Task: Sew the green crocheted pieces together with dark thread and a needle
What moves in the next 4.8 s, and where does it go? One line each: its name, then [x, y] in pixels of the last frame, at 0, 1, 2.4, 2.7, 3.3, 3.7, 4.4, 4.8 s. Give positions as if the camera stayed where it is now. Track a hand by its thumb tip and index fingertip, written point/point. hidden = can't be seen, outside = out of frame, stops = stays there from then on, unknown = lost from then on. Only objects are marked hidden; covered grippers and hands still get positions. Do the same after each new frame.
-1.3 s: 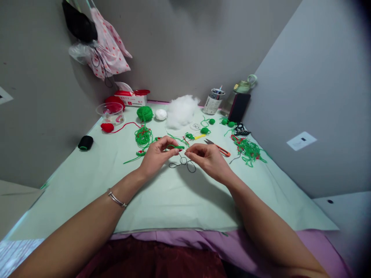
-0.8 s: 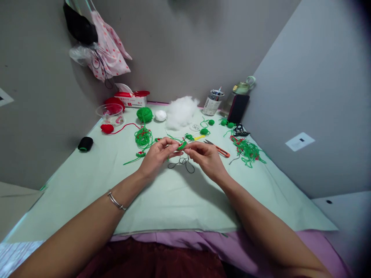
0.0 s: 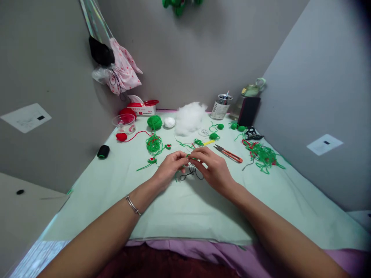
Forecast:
small green and red crocheted piece: [188, 157] [178, 143] [188, 152] [190, 153] [193, 157] [194, 157] [191, 158] [185, 153]
needle with dark thread: [190, 172] [197, 158] [200, 179] [201, 180] [202, 180] [202, 180] [198, 179] [196, 171]
left hand: [192, 159]/[189, 160] [179, 144]/[172, 146] [191, 154]/[184, 155] [192, 156]/[186, 156] [192, 158]/[191, 158] [193, 158]/[192, 160] [195, 159]/[190, 160] [188, 155]/[182, 155]
right hand: [194, 159]/[189, 159] [216, 142]/[213, 139] [204, 153]/[200, 156] [204, 154]/[199, 158] [203, 155]/[200, 157] [200, 156]/[199, 158] [195, 159]/[193, 162] [227, 139]/[223, 143]

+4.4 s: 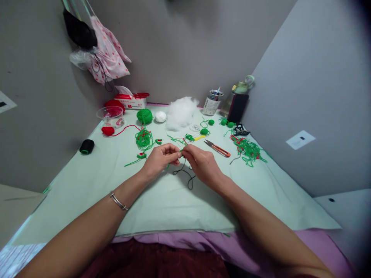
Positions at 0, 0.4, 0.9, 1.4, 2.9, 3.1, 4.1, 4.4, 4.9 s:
small green and red crocheted piece: [181, 152] [175, 148] [162, 134] [179, 147] stops
needle with dark thread: [187, 173] [185, 165] [251, 142] [182, 156] [186, 178] stops
left hand: [185, 154]/[179, 154] [178, 149]/[172, 150] [163, 136]/[159, 137] [181, 150]/[176, 150] [178, 145]/[175, 144] [179, 146]/[177, 144] stops
right hand: [185, 153]/[183, 157] [216, 133]/[212, 137] [281, 116]/[286, 119] [183, 152]/[183, 156] [189, 149]/[188, 150] [186, 153]/[187, 156] [184, 157]/[186, 161] stops

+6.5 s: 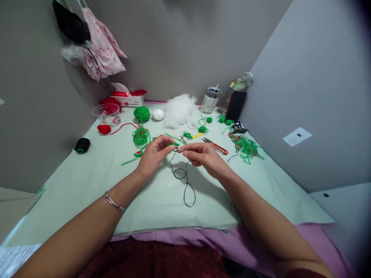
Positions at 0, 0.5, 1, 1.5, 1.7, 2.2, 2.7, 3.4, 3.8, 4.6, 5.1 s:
small green and red crocheted piece: [174, 145] [175, 147] [180, 143] [179, 145] [180, 144] [177, 147] [174, 146] [120, 123] [167, 143] [180, 147] [178, 144]
needle with dark thread: [184, 176] [185, 176] [184, 175] [184, 176] [184, 176] [184, 176] [184, 177] [221, 122] [181, 152] [179, 159] [179, 158]
left hand: [176, 146]/[175, 144] [178, 149]/[176, 147] [175, 141]/[175, 146] [180, 149]/[177, 148] [179, 148]/[177, 146] [182, 151]/[178, 148] [178, 149]/[173, 147] [122, 119]/[114, 121] [169, 137]/[167, 140] [162, 129]/[165, 135] [177, 146]/[176, 146]
right hand: [183, 152]/[178, 153] [182, 154]/[180, 155] [184, 146]/[183, 148] [181, 147]/[182, 150] [182, 149]/[183, 149] [182, 151]/[177, 150] [183, 156]/[179, 159] [330, 120]/[335, 123] [192, 142]/[188, 142] [182, 146]/[184, 150] [192, 140]/[186, 140]

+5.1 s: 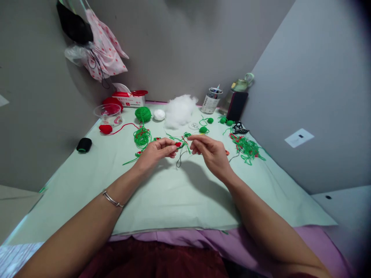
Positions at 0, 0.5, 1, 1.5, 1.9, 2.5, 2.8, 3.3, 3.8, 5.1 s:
small green and red crocheted piece: [179, 144] [179, 145] [180, 147] [184, 152] [182, 150] [182, 150] [182, 151] [181, 150] [176, 146] [171, 142]
left hand: [179, 146]/[177, 147] [177, 146]/[176, 148] [179, 148]/[177, 150] [182, 152]/[182, 153] [183, 151]/[180, 153] [183, 151]/[180, 153] [183, 152]/[180, 154] [181, 151]/[181, 154] [175, 145]/[173, 148] [171, 143]/[168, 143]
right hand: [193, 141]/[187, 141] [196, 141]/[194, 143] [196, 143]/[193, 145] [190, 146]/[188, 149] [191, 146]/[185, 147] [190, 147]/[184, 148] [189, 149]/[183, 149] [187, 152]/[182, 150] [191, 154]/[186, 155] [180, 167]/[182, 172]

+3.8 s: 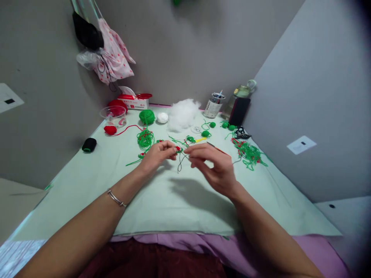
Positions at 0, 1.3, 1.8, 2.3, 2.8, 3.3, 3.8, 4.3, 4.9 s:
small green and red crocheted piece: [179, 149] [175, 145] [177, 145] [174, 142] [176, 144] stops
orange thread snips: [219, 150] [219, 150] [216, 149] [216, 139] [192, 147] stops
right hand: [194, 157]/[189, 158] [183, 169]/[184, 174] [211, 147]/[207, 147] [218, 139]/[213, 139] [188, 150]/[188, 145] stops

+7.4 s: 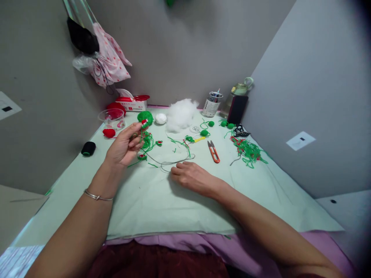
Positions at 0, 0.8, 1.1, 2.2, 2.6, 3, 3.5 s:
small green and red crocheted piece: [144, 123] [125, 126] [138, 128] stops
needle with dark thread: [170, 163] [174, 153] [184, 153] [197, 160] [180, 159] [176, 160] [183, 155]
left hand: [142, 125]/[138, 128] [127, 123]/[127, 128] [143, 131]/[144, 128] [184, 157]/[183, 161] [172, 141]/[176, 148] [167, 136]/[171, 139] [176, 153]/[178, 149]
right hand: [176, 179]/[179, 181] [191, 150]/[188, 152] [187, 150]/[188, 154] [229, 113]/[226, 113] [200, 131]/[204, 133] [173, 155]/[175, 160] [182, 145]/[185, 152]

